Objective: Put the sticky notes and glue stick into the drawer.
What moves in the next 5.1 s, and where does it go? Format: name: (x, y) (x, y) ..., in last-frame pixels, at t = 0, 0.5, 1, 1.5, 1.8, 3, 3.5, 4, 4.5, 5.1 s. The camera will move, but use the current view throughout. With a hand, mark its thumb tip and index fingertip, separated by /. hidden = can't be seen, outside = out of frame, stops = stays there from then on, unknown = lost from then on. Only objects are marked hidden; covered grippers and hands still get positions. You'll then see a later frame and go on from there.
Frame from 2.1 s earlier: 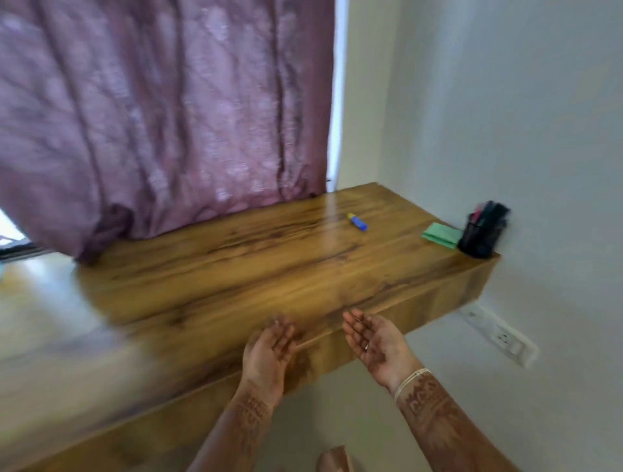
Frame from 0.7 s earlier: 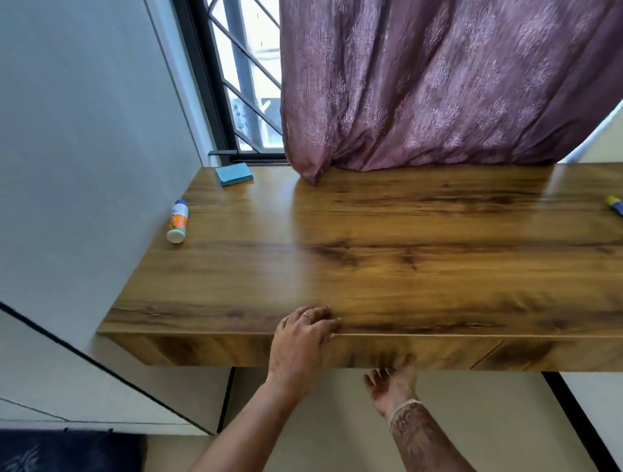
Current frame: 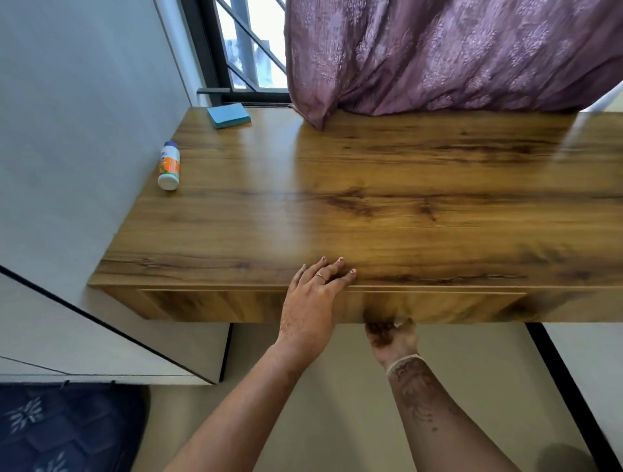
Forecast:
wooden desk drawer: (341, 307) (344, 355) (338, 417) outside outside hidden hidden hidden hidden (357, 441)
blue sticky note pad: (229, 116) (229, 116) (229, 116) (229, 116) (229, 116) (229, 116) (226, 114) (234, 115) (260, 128) (379, 283)
left hand: (322, 297)/(353, 264) (349, 353)/(350, 334) (369, 435)/(363, 422) (352, 470)/(358, 443) outside/(359, 456) (225, 145)/(221, 131) (218, 119)/(205, 114) (219, 114)/(211, 109) (241, 123)/(235, 118) (356, 287)/(353, 273)
right hand: (405, 306)/(386, 303) (420, 371)/(397, 363) (423, 439)/(414, 445) outside/(412, 458) outside/(395, 459) (232, 154)/(243, 140) (230, 124)/(251, 113) (246, 112)/(247, 111) (269, 142)/(271, 135) (408, 316)/(420, 306)

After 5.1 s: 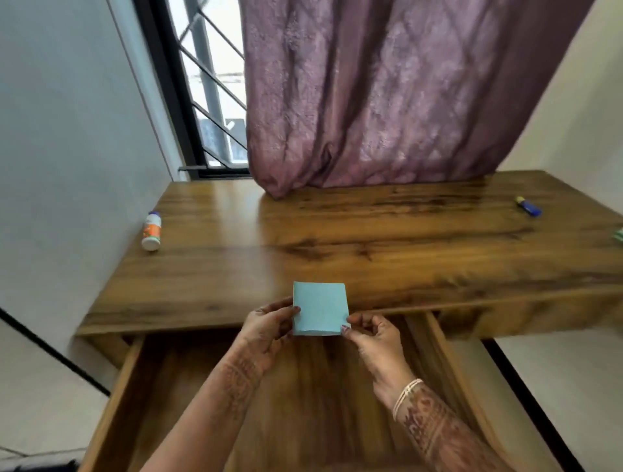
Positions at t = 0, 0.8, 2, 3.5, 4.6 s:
blue sticky note pad: (320, 308) (415, 396) (423, 414) hidden hidden
green sticky note pad: (618, 235) (618, 235) (618, 235) (618, 235) (603, 221)
left hand: (300, 310)/(298, 301) (397, 408)/(382, 390) (405, 412)/(392, 403) (590, 261)/(570, 246) (579, 259)/(566, 245)
right hand: (341, 330)/(348, 320) (450, 413)/(451, 408) (476, 410)/(467, 395) outside (600, 227)/outside

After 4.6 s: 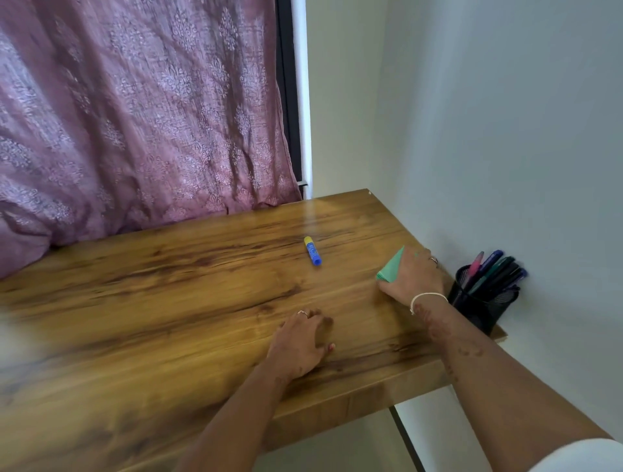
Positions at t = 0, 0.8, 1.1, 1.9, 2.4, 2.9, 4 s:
green sticky note pad: (393, 267) (146, 379) outside outside outside outside outside
left hand: (334, 342)/(331, 316) (147, 368)/(154, 362) outside outside outside outside outside
right hand: (376, 282)/(408, 252) (114, 432)/(162, 334) outside/(13, 444) outside outside outside outside

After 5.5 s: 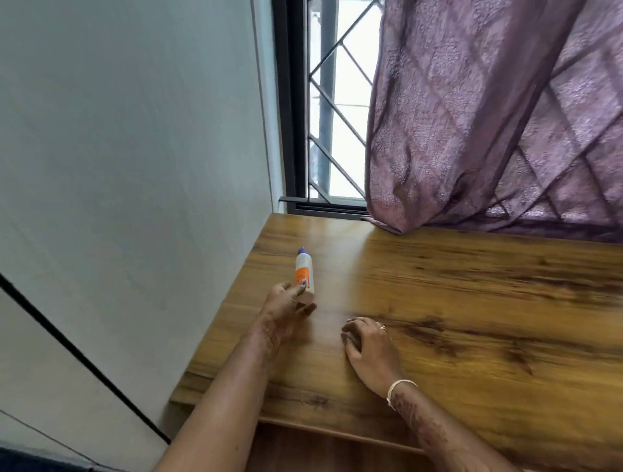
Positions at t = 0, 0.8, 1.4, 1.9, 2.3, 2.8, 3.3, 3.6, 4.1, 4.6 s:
white glue bottle with blue cap: (304, 274) outside outside outside outside outside outside outside outside outside
left hand: (307, 284)/(303, 285) outside outside outside outside outside outside outside outside outside
right hand: (346, 337)/(341, 330) outside outside outside outside outside outside outside outside outside

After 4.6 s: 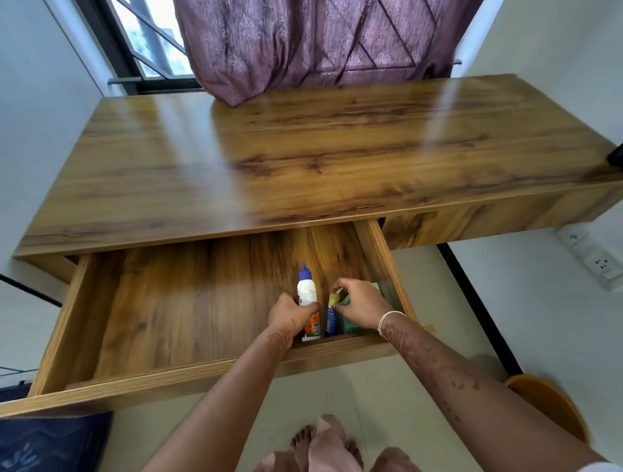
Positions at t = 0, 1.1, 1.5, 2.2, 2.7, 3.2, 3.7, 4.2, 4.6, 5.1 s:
left hand: (320, 302)/(300, 302) (322, 305)/(300, 303) (323, 279)/(299, 274) (571, 445)/(579, 439) outside outside outside outside outside outside
right hand: (333, 305)/(331, 292) (334, 299)/(333, 284) (389, 271)/(385, 263) outside outside outside outside outside outside outside

